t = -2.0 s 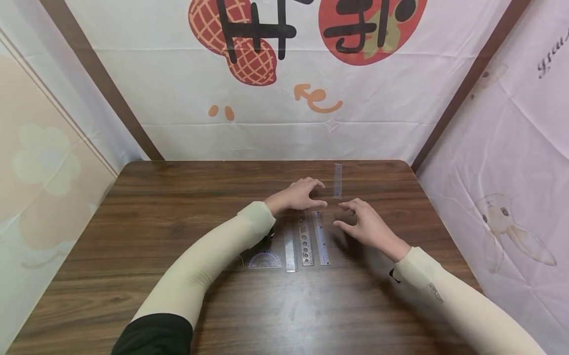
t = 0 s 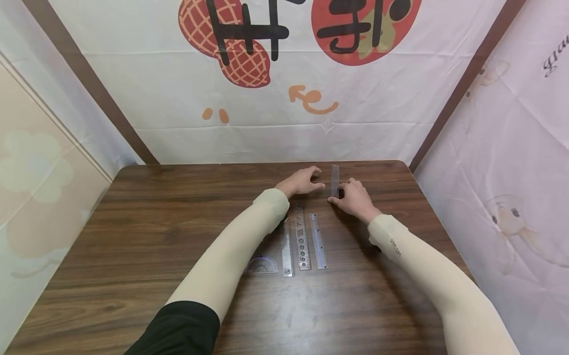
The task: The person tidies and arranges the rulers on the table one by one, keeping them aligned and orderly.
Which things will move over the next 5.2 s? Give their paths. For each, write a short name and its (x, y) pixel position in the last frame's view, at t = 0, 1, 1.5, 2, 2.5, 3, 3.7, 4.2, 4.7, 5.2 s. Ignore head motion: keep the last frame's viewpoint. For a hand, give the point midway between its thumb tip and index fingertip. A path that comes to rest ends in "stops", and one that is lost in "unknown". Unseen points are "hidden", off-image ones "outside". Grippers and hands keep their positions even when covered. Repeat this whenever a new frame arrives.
clear frosted plastic ruler: (335, 181) (329, 183) (324, 184) (323, 183) (322, 184) (323, 183) (323, 179) (321, 184) (321, 190) (326, 200)
left hand: (311, 178) (304, 176) (301, 175) (301, 175) (300, 176) (300, 175) (303, 167) (300, 169) (301, 175) (305, 182)
right hand: (323, 193) (323, 198) (323, 199) (324, 199) (324, 198) (324, 199) (324, 196) (319, 199) (319, 206) (322, 215)

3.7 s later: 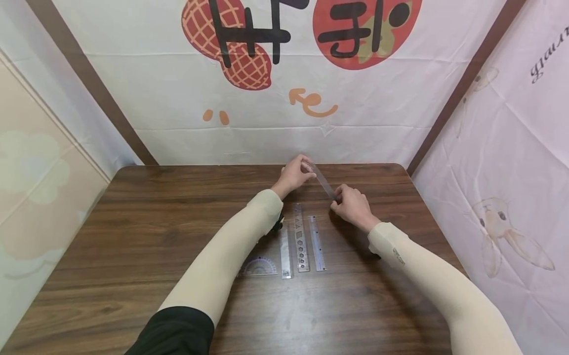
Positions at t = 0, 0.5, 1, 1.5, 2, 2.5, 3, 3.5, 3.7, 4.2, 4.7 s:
clear frosted plastic ruler: (323, 181) (321, 185) (321, 192) (325, 202) (329, 214) (332, 226) (334, 234) (334, 237) stops
left hand: (302, 169) (300, 171) (301, 177) (304, 184) (309, 195) (313, 206) (316, 213) (316, 216) stops
right hand: (323, 198) (318, 201) (318, 208) (321, 217) (324, 230) (327, 242) (328, 248) (328, 251) stops

